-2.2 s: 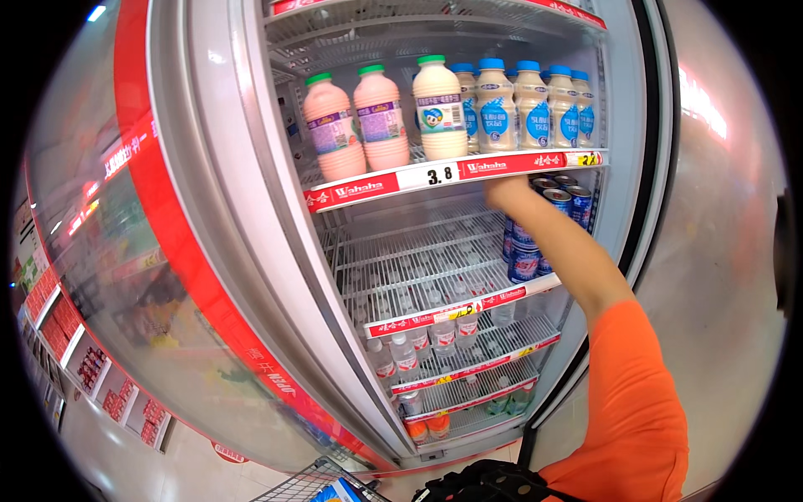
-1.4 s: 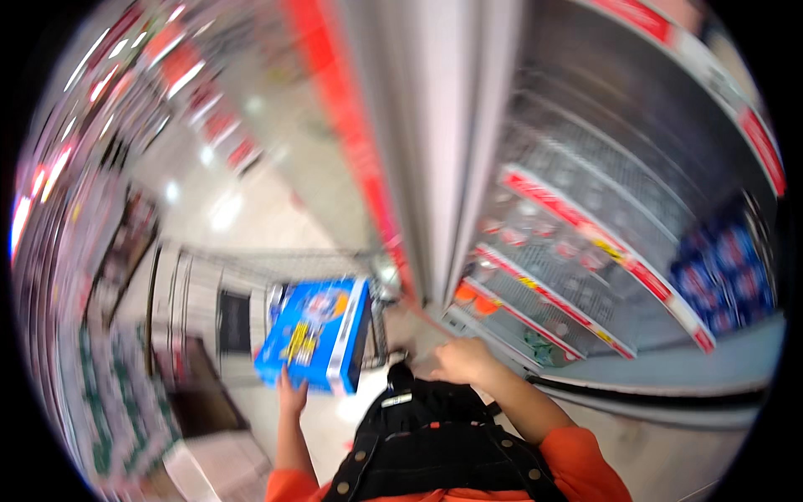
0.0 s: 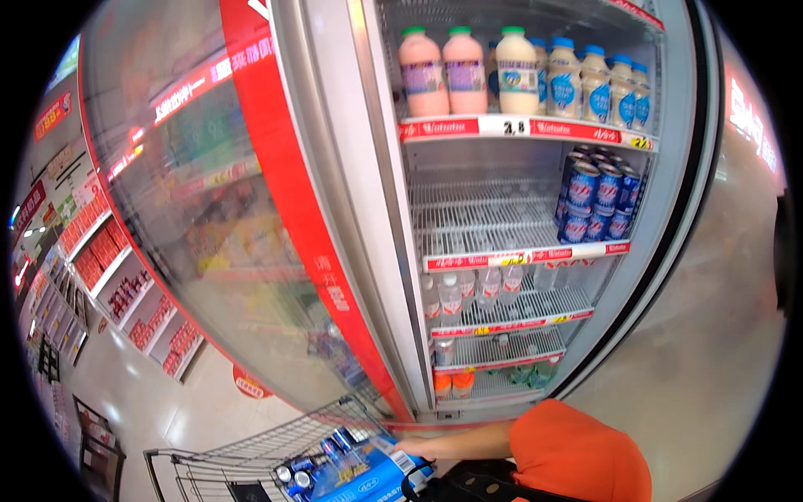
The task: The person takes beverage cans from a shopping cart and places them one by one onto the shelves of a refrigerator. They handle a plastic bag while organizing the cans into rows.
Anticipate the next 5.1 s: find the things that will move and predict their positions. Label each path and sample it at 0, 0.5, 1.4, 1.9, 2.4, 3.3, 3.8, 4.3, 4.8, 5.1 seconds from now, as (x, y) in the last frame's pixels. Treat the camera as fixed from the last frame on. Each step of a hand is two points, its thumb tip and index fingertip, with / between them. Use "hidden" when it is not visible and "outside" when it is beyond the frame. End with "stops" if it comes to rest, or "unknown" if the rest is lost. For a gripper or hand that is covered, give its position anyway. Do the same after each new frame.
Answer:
blue cardboard drink carton: (366, 474) (354, 494) (342, 471) (340, 471) (337, 469) (334, 478) (334, 478) (342, 480) (342, 483) (349, 481)
left hand: outside outside outside/(325, 484) (339, 499)/(323, 480) (364, 478)/(355, 461) (373, 484)/(361, 467) (375, 490)/(366, 477) (377, 492)/(371, 479) (384, 490)/(377, 482) (391, 485)/(388, 484)
right hand: (387, 451)/(393, 456) (381, 470)/(383, 436) (381, 463)/(380, 458) (384, 465)/(367, 452) (376, 466)/(373, 458) (374, 463)/(375, 460) (380, 470)/(377, 465) (381, 472)/(383, 469) (394, 470)/(390, 468) (401, 477)/(405, 473)

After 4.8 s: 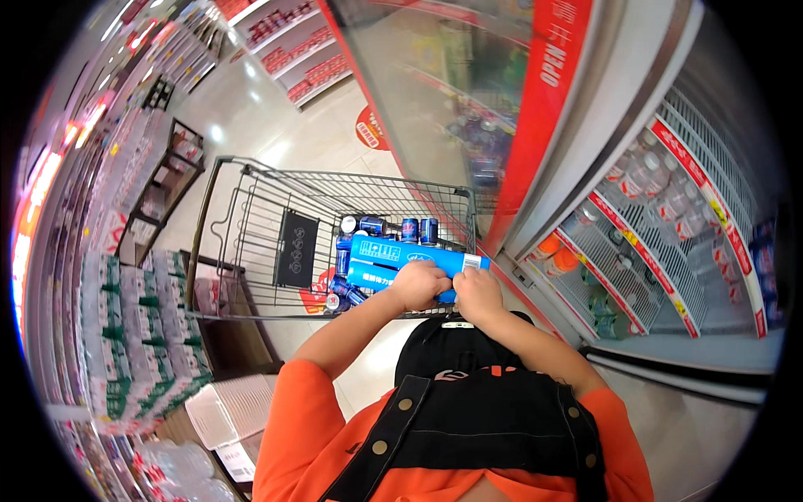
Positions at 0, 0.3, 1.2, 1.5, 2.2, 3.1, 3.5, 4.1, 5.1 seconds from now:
blue cardboard drink carton: (408, 266) (412, 268) (391, 284) (392, 290) (401, 280) (395, 280) (393, 271) (390, 275) (406, 272)
plastic-wrapped six-pack of blue cans: hidden hidden hidden (436, 306) (435, 294) (445, 280) (428, 271) (440, 271) (449, 272)
left hand: (435, 303)/(438, 290) (446, 303)/(444, 300) (420, 320)/(421, 316) (414, 323)/(413, 324) (375, 305)/(382, 313) (384, 304)/(387, 299) (389, 288)/(392, 294) (388, 299)/(393, 302) (432, 306)/(432, 296)
right hand: (462, 292)/(461, 288) (463, 304)/(469, 305) (441, 302)/(423, 269) (443, 297)/(426, 265) (438, 271)/(423, 253) (447, 256)/(442, 249) (430, 249)/(422, 227) (411, 240)/(409, 238) (475, 252)/(474, 250)

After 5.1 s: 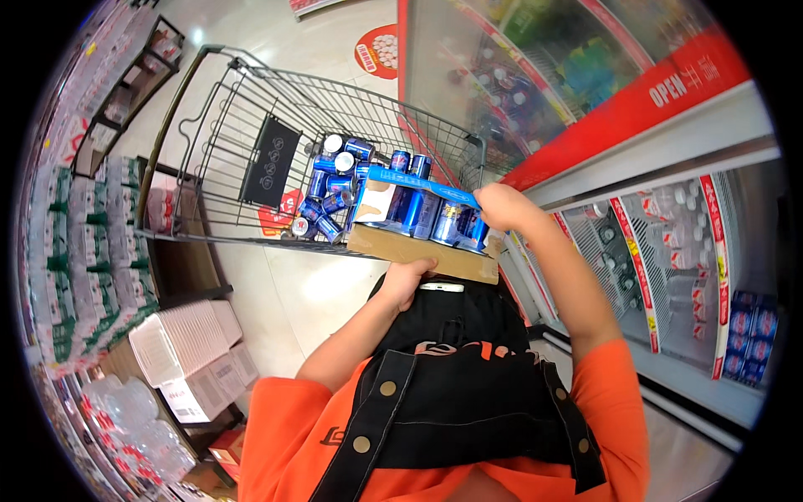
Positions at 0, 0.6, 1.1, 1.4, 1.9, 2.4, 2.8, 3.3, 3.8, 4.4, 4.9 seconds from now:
blue cardboard drink carton: (427, 220) (434, 205) (433, 212) (433, 213) (397, 196) (429, 176) stops
plastic-wrapped six-pack of blue cans: (459, 226) (463, 213) (463, 219) (464, 220) (487, 203) (625, 286) (571, 271) (565, 302) (548, 302) (532, 304) (513, 307)
left hand: (434, 260)/(433, 248) (432, 248)/(428, 236) (430, 253)/(425, 243) (432, 255)/(427, 244) (415, 236)/(419, 237) (509, 212)/(534, 243) (530, 165)/(556, 186) (590, 213)/(572, 232) (580, 212)/(570, 235) (532, 228)/(532, 240) (510, 235)/(521, 248)
right hand: (490, 212)/(488, 209) (470, 231)/(473, 225) (460, 247)/(469, 240) (457, 245)/(470, 241) (525, 236)/(538, 239) (698, 300)/(683, 310) (624, 362)/(620, 364) (597, 271)/(613, 218) (564, 277)/(579, 209) (569, 337)/(578, 264) (590, 343)/(593, 267)

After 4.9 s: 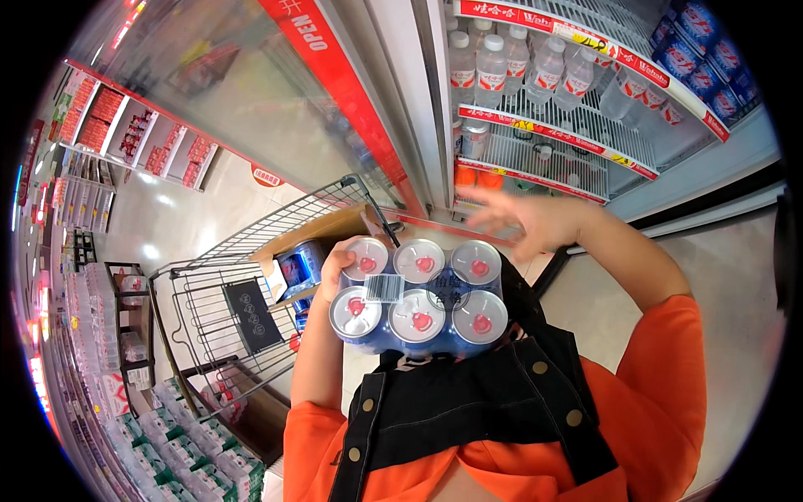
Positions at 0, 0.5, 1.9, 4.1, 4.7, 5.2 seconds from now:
plastic-wrapped six-pack of blue cans: (418, 296) (422, 300) (438, 276) (400, 298) (396, 308) (393, 321)
blue drink can: hidden hidden hidden (403, 321) (412, 320) (429, 337)
left hand: (352, 256)/(387, 248) (356, 256)/(388, 249) (319, 227)/(338, 206) (345, 236)/(370, 241) (341, 292)/(353, 276) (348, 254)/(368, 270)
right hand: (515, 266)/(463, 198) (486, 295)/(422, 231) (441, 215)/(395, 203) (484, 284)/(463, 244) (408, 338)/(433, 284) (424, 351)/(444, 307)

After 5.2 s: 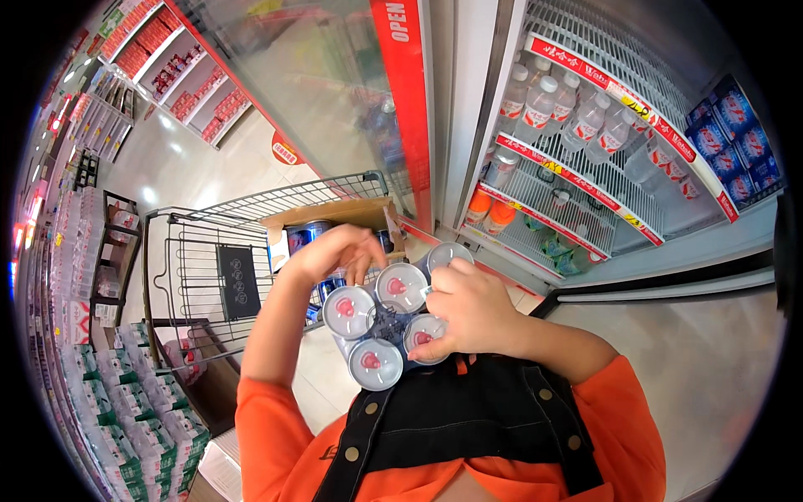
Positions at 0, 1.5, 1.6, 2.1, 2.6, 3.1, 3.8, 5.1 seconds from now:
plastic-wrapped six-pack of blue cans: (395, 316) (383, 312) (378, 311) (392, 300) (393, 302) (396, 295) (392, 304) (398, 303)
blue drink can: hidden (439, 300) (438, 303) (436, 317) (444, 321) (455, 303) (463, 311) (550, 110)
blue drink can: (427, 339) (400, 333) (395, 327) (402, 325) (405, 326) (416, 322) (408, 337) (408, 331)
left hand: (367, 242)/(381, 262) (406, 267)/(436, 250) (418, 253)/(441, 244) (436, 246)/(450, 248) (439, 250)/(456, 256) (427, 246)/(448, 254) (423, 254)/(460, 247) (416, 255)/(437, 257)
right hand: (421, 351)/(448, 314) (462, 328)/(442, 302) (445, 331)/(413, 293) (469, 325)/(434, 286) (469, 335)/(434, 304) (464, 334)/(448, 275) (463, 284)/(467, 270) (558, 152)/(595, 58)

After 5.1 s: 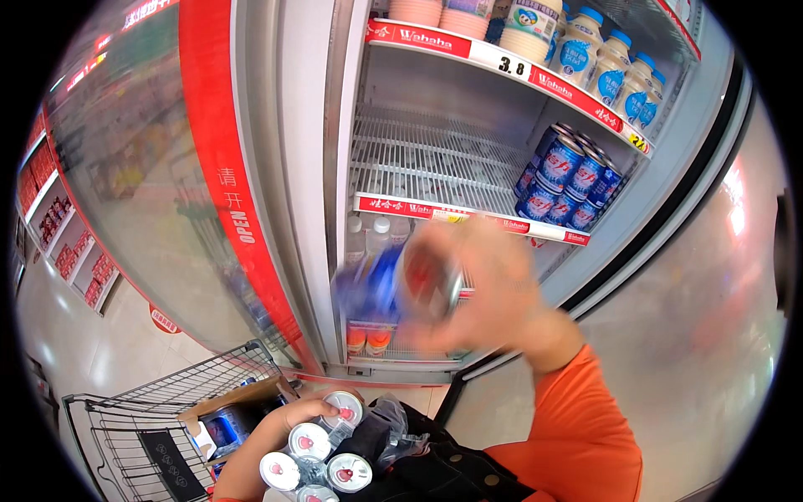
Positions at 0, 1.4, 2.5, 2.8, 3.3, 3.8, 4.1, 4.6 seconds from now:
plastic-wrapped six-pack of blue cans: (329, 454) (325, 453) (324, 423) (319, 426) (315, 417) (317, 418) (314, 417) (308, 435)
blue drink can: (397, 282) hidden (527, 167) stops
blue drink can: (349, 473) (346, 463) (360, 426) (423, 233) (535, 128) (547, 143) (526, 137) (526, 137)
left hand: (326, 414)/(344, 406) (324, 396)/(346, 399) (330, 361)/(351, 376) (316, 362)/(338, 376) (319, 356)/(342, 372) (317, 349)/(343, 367) (305, 351)/(337, 367) (312, 356)/(334, 376)
right hand: (410, 330)/(423, 247) (455, 185)/(461, 178) (377, 449)/(340, 409) (431, 294)/(438, 225) (530, 123)/(540, 103) (554, 121)/(565, 104) (438, 229)/(435, 210) (346, 400)/(324, 367)

